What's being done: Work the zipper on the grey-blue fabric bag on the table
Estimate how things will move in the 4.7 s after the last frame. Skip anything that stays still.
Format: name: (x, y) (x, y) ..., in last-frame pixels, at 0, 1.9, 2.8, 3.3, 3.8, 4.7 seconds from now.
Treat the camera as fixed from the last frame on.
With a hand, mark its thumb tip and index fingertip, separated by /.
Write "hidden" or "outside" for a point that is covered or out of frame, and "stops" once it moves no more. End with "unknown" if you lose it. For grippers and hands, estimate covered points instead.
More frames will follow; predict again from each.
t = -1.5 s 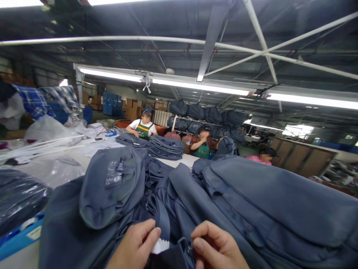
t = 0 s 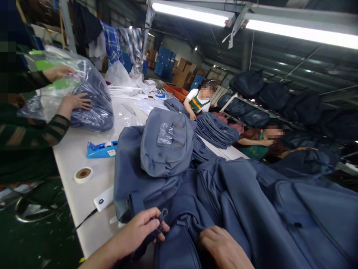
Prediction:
grey-blue fabric zipper bag: (178, 239) (174, 231) (174, 235) (190, 199) (179, 216) (170, 236)
left hand: (165, 219)/(162, 225) (163, 220)/(167, 227) (169, 218)/(166, 221) (216, 188)/(211, 190) (175, 217)/(167, 222) (165, 223)/(161, 231)
right hand: (207, 251)/(200, 258) (172, 219)/(171, 225) (173, 222)/(170, 226) unknown

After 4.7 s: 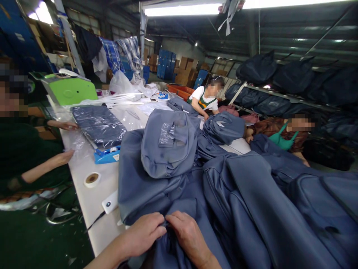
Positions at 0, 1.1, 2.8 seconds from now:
grey-blue fabric zipper bag: (171, 239) (170, 245) (194, 251)
left hand: (165, 226)/(161, 234) (160, 221)/(162, 224) (195, 251)/(197, 247)
right hand: (170, 225)/(164, 221) (175, 225)/(175, 230) (221, 259)/(211, 253)

